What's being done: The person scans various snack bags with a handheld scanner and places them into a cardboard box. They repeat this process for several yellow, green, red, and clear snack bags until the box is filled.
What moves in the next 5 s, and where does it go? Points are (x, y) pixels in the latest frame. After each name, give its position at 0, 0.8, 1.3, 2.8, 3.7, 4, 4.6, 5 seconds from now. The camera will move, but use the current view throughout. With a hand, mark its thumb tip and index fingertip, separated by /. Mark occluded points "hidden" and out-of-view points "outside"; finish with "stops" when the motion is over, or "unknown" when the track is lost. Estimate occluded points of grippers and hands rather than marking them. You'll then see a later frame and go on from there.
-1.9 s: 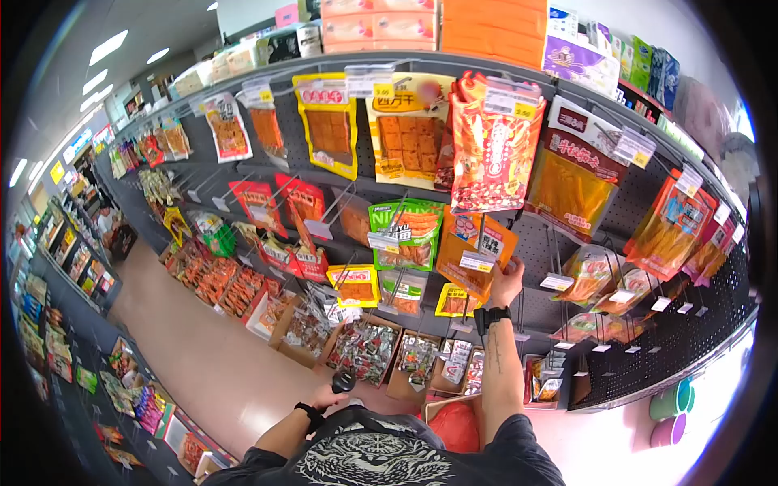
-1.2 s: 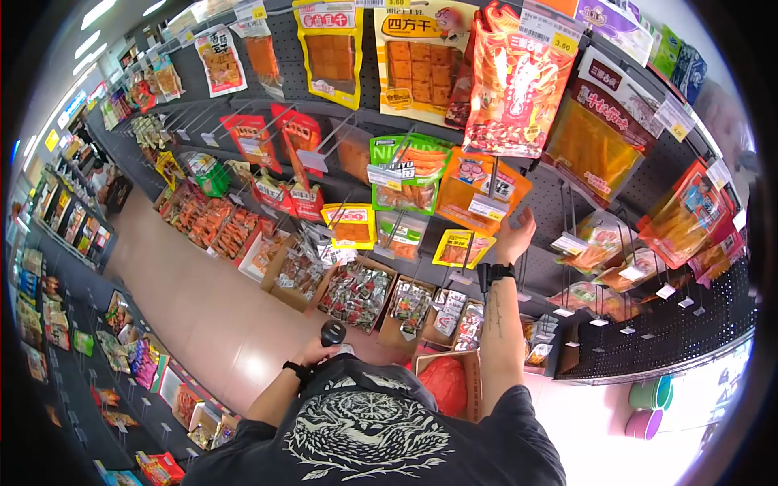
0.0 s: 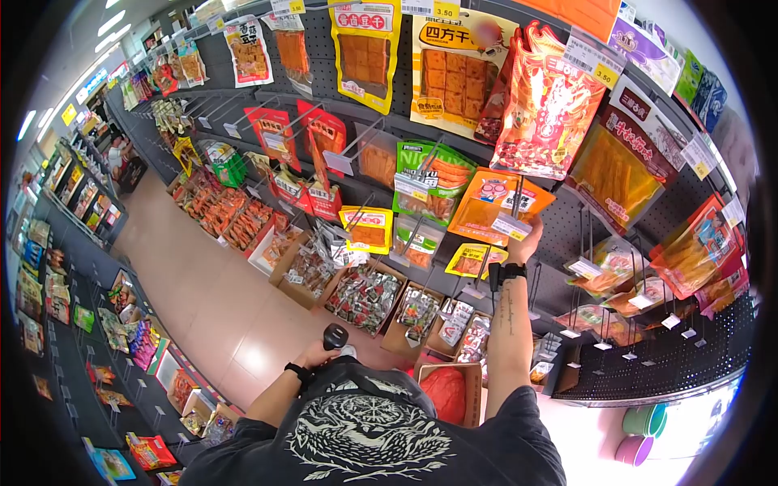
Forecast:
black handheld barcode scanner: (336, 337) (337, 334) (331, 326) (300, 328) (380, 367) (375, 364) (360, 353) (355, 345)
orange snack bag: (500, 208) (506, 217) (471, 235) (391, 369) (459, 410) (445, 400) (440, 408) (440, 408)
orange snack bag: hidden (490, 203) (490, 203) (490, 203) (490, 203) (490, 203) (506, 207) (502, 248)
left hand: (339, 354)/(336, 352) (342, 350)/(337, 351) (337, 342)/(334, 338) (285, 341)/(307, 336) (372, 386)/(372, 388) (370, 387)/(369, 387) (359, 376)/(358, 374) (357, 366)/(358, 358)
right hand: (512, 219)/(535, 215) (526, 234)/(528, 231) (514, 260)/(520, 251) (416, 366)/(409, 339) (485, 418)/(483, 420) (469, 403)/(476, 404) (521, 213)/(537, 208) (523, 251)/(524, 247)

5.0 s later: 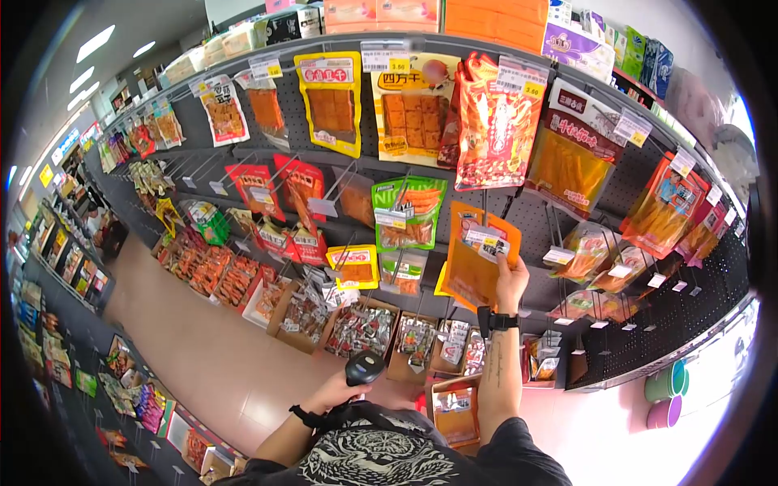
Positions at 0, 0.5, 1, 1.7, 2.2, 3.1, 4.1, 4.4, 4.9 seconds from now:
black handheld barcode scanner: (365, 369) (361, 341) (433, 388) (405, 405) (403, 398) (388, 385) (305, 314) (314, 314) (330, 306)
orange snack bag: (479, 255) (452, 346) (472, 392) (483, 404) (482, 409) (456, 413) hidden hidden (456, 405)
green snack bag: (407, 214) (407, 214) (407, 214) (407, 214) (407, 214) (407, 214) (396, 228) (380, 262) (368, 330)
left hand: (370, 388)/(369, 381) (373, 359)/(372, 358) (426, 411)/(429, 390) (396, 424)/(399, 421) (391, 416)/(391, 419) (387, 403)/(383, 402) (303, 330)/(305, 328) (308, 330)/(313, 324) (324, 323)/(333, 318)
right hand: (500, 255)/(500, 251) (482, 339)/(484, 332) (476, 370)/(457, 356) (491, 380)/(479, 364) (488, 384)/(478, 369) (477, 410)/(492, 405) (418, 235)/(425, 229) (413, 265)/(419, 257) (388, 330)/(399, 320)

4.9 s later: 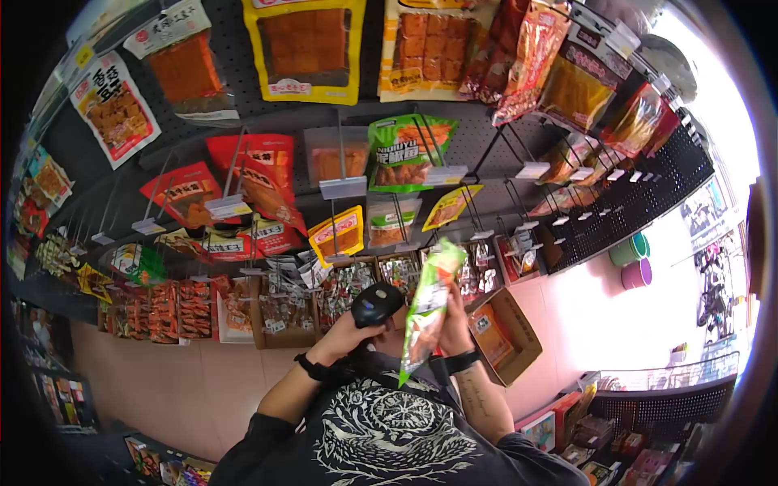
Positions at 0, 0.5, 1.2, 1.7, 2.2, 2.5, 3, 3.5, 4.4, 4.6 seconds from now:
black handheld barcode scanner: (377, 305) (468, 332) (510, 358) (510, 355) (485, 350) (440, 346) (346, 348) (342, 331) (394, 338) (417, 357)
green snack bag: (429, 309) (516, 334) (567, 326) (565, 323) (490, 337) (483, 328) stops
green snack bag: (410, 153) (410, 153) (410, 153) (410, 153) (410, 153) (410, 153) (404, 152) (433, 195) (488, 333) (515, 339)
left hand: (383, 328)/(385, 316) (466, 357)/(471, 340) (507, 382)/(511, 365) (513, 376)/(509, 376) (490, 369)/(487, 370) (452, 366)/(451, 365) (364, 368)/(362, 366) (351, 355)/(350, 357) (393, 363)/(401, 349) (412, 381)/(420, 371)
right hand: (445, 297)/(444, 280) (510, 309)/(496, 296) (571, 308)/(564, 293) (569, 306)/(563, 293) (504, 332)/(510, 326) (473, 259)/(474, 248) (422, 150)/(432, 139) (470, 178)/(472, 180) (488, 307)/(482, 299) (516, 306)/(513, 298)

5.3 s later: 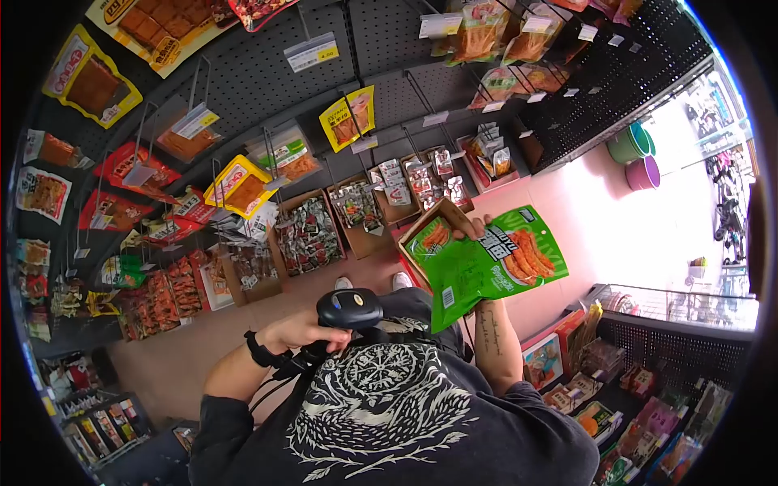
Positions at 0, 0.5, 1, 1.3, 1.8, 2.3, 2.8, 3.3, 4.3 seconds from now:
black handheld barcode scanner: (349, 309) (329, 301) (257, 312) (211, 325) (195, 300) (212, 287) (325, 307) (345, 288) (194, 333)
green snack bag: (492, 265) (446, 253) (429, 255) stops
clear snack bag with red label: (185, 134) (185, 134) (185, 134) (182, 131) (166, 201) (275, 265) (397, 268) (464, 248) hidden
left hand: (346, 345)/(359, 337) (339, 322)/(342, 326) (275, 329)/(278, 328) (227, 339)/(228, 337) (205, 317)/(208, 314) (219, 312)/(227, 298) (323, 337)/(327, 334) (354, 314)/(357, 314) (207, 344)/(211, 343)
right hand: (494, 227)/(490, 221) (469, 230)/(472, 226) (250, 179)/(256, 154) (199, 127)/(210, 112) (189, 182)/(196, 178) (285, 245)/(271, 250) (390, 234)/(377, 240) (479, 236)/(473, 231) (148, 195)/(152, 177)

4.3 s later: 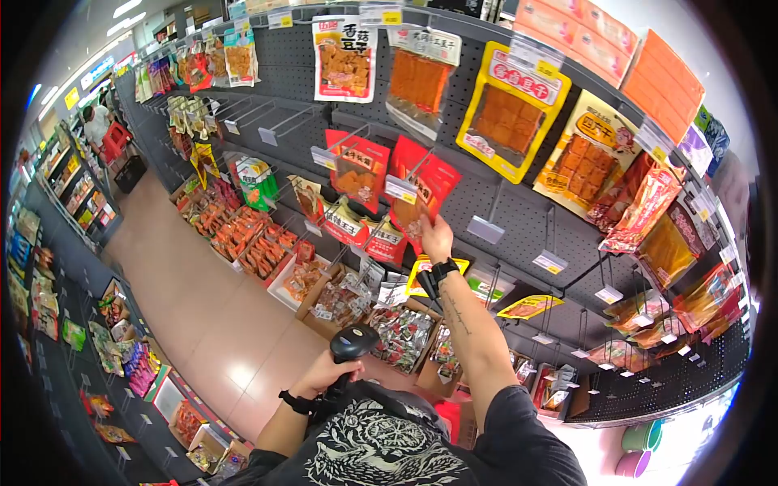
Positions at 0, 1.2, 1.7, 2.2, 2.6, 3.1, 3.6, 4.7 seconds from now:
black handheld barcode scanner: (353, 344) (483, 398) (504, 456) (496, 453) (501, 438) (523, 441) (529, 443) (459, 399)
red snack bag: (413, 209) (542, 418) (558, 455) (558, 456) (551, 446) (552, 449) (549, 452) (495, 433)
left hand: (360, 364)/(360, 365) (472, 417)/(476, 409) (491, 472)/(502, 458) (486, 471)/(501, 452) (494, 455)/(495, 451) (515, 452)/(507, 453) (519, 455)/(512, 457) (456, 417)/(453, 420)
right hand: (422, 217)/(431, 208) (551, 393)/(539, 393) (575, 434)/(568, 429) (570, 440)/(566, 434) (567, 425)/(559, 425) (571, 433)/(569, 424) (567, 437)/(567, 428) (523, 419)/(531, 415)

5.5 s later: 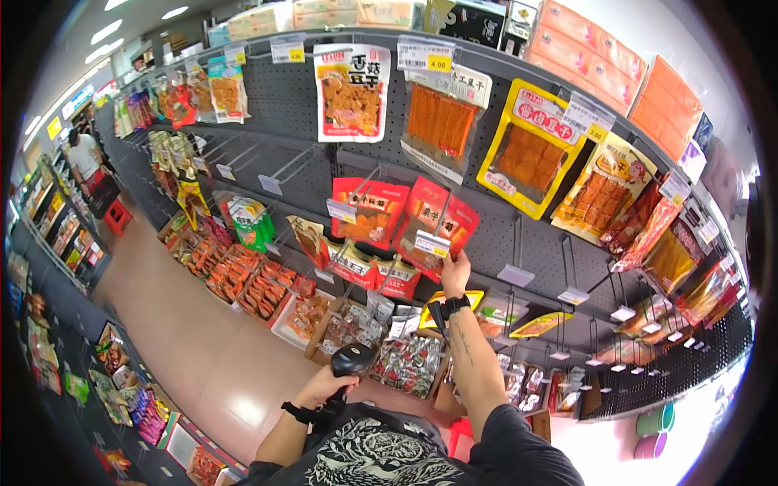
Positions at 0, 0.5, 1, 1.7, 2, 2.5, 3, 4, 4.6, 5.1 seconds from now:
black handheld barcode scanner: (351, 360) (364, 344) (496, 433) (547, 445) (519, 428) (400, 401) (299, 385) (325, 355) (468, 431) (518, 448)
red snack bag: (435, 228) (426, 324) (556, 440) (576, 447) (526, 444) hidden hidden (521, 438) stops
red snack bag: (367, 211) (367, 211) (367, 211) (367, 211) (367, 211) (367, 211) (368, 209) (394, 326) (535, 442) (569, 457)
left hand: (357, 380)/(357, 380) (368, 360)/(369, 358) (484, 451)/(484, 448) (541, 461)/(535, 461) (516, 446)/(511, 448) (408, 421)/(406, 418) (310, 405)/(310, 401) (331, 375)/(333, 373) (454, 445)/(453, 444) (509, 463)/(505, 464)
right hand: (443, 249)/(444, 246) (454, 332)/(455, 322) (552, 425)/(545, 422) (588, 442)/(582, 438) (547, 444)/(554, 438) (417, 330)/(429, 303) (383, 221)/(385, 216) (424, 335)/(418, 332) (539, 430)/(535, 425) (572, 444)/(571, 444)

